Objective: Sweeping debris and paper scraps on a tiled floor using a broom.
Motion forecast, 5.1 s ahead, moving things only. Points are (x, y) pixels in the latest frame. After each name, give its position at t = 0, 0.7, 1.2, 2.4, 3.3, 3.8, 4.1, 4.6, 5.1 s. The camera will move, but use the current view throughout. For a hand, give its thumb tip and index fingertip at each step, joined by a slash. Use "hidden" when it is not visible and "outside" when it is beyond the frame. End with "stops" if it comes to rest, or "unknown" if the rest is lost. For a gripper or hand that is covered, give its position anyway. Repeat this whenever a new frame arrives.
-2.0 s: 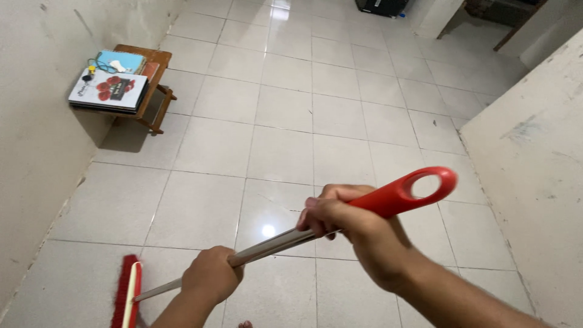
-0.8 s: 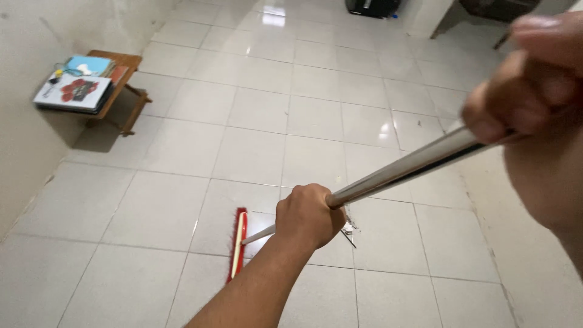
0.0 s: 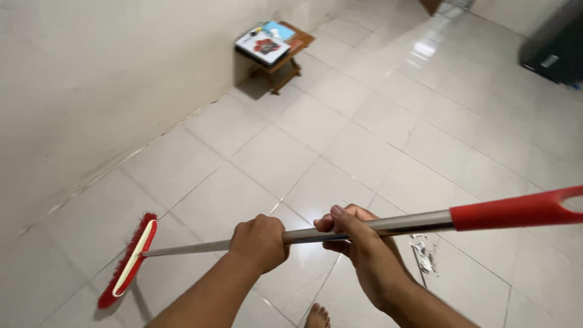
red broom with metal handle: (296, 237) outside (290, 288) (421, 284) outside outside outside outside outside
left hand: (280, 243)/(271, 249) outside (276, 291)/(271, 300) (389, 270)/(387, 306) outside outside outside outside outside
right hand: (336, 208)/(334, 226) (172, 324)/outside (312, 278)/(320, 298) (551, 227)/(527, 268) unknown

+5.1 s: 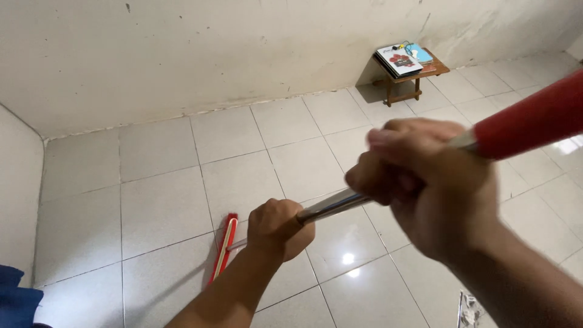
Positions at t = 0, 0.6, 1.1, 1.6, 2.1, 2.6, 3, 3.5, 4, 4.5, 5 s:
red broom with metal handle: (312, 213) (244, 244) (317, 228) (429, 204) (521, 203) (446, 181) (382, 189) (444, 192) (544, 208) outside (509, 184)
left hand: (301, 214)/(295, 237) (229, 251)/(219, 262) (299, 236)/(286, 251) (397, 216)/(385, 227) (479, 216)/(463, 225) (407, 180)/(408, 182) (349, 190)/(347, 192) (400, 203)/(402, 211) (482, 217)/(482, 228) (530, 213)/(534, 221) (459, 191)/(459, 186)
right hand: (383, 139)/(409, 174) (289, 231)/(304, 252) (367, 192)/(393, 224) (517, 154)/(553, 182) outside outside (481, 163)/(464, 188) (555, 160)/(564, 188) outside outside outside

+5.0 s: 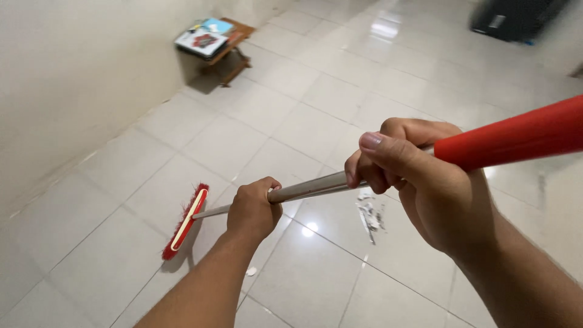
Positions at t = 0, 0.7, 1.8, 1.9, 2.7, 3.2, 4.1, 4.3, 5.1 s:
red broom with metal handle: (284, 195) outside hidden hidden hidden hidden outside outside (385, 301)
left hand: (276, 198)/(277, 190) outside unknown
right hand: (370, 142)/(403, 178) outside unknown

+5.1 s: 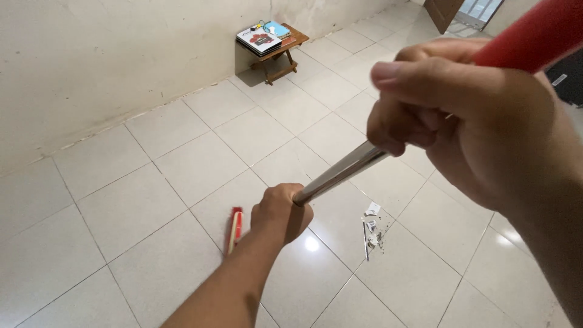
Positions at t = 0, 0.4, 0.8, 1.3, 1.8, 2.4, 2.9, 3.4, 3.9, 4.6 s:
red broom with metal handle: (310, 192) (235, 212) (194, 257) (270, 220) (357, 177) (391, 159) (414, 153) (455, 156) (490, 152) (473, 144)
left hand: (296, 201)/(300, 215) (225, 225)/(230, 234) (194, 269)/(195, 267) (257, 229)/(263, 239) (329, 197)/(335, 206) (365, 183)/(368, 191) (384, 178)/(389, 185) (413, 181)/(419, 186) (445, 174)/(449, 172) (434, 168)/(435, 164)
right hand: (381, 82)/(434, 117) (302, 135)/(322, 160) (224, 223)/(249, 239) (297, 171)/(340, 187) (418, 111)/(462, 126) (459, 93)/(499, 108) (491, 87)/(534, 99) (547, 100)/outside outside outside

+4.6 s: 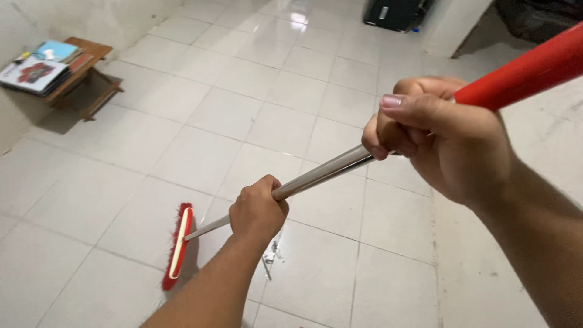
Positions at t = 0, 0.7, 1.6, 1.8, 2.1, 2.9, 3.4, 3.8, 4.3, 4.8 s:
red broom with metal handle: (289, 190) (228, 238) (348, 262) (384, 274) (441, 306) outside outside outside hidden hidden
left hand: (279, 203)/(278, 196) (217, 246)/(213, 252) (317, 262)/(308, 261) (345, 268)/(337, 267) (393, 288)/(383, 285) outside outside outside outside unknown
right hand: (390, 100)/(428, 132) (342, 172)/(356, 195) (513, 280)/(504, 310) (561, 310)/outside outside outside outside unknown

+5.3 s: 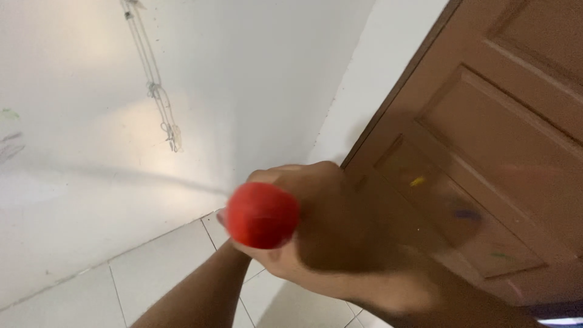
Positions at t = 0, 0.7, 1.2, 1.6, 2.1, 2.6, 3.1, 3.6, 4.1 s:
red broom with metal handle: (248, 223) (178, 292) outside outside outside hidden hidden hidden hidden
left hand: (291, 189)/(290, 183) (223, 267)/(213, 277) (198, 294)/(194, 304) (177, 320)/(189, 303) outside outside outside outside outside
right hand: (230, 218)/(252, 222) outside unknown

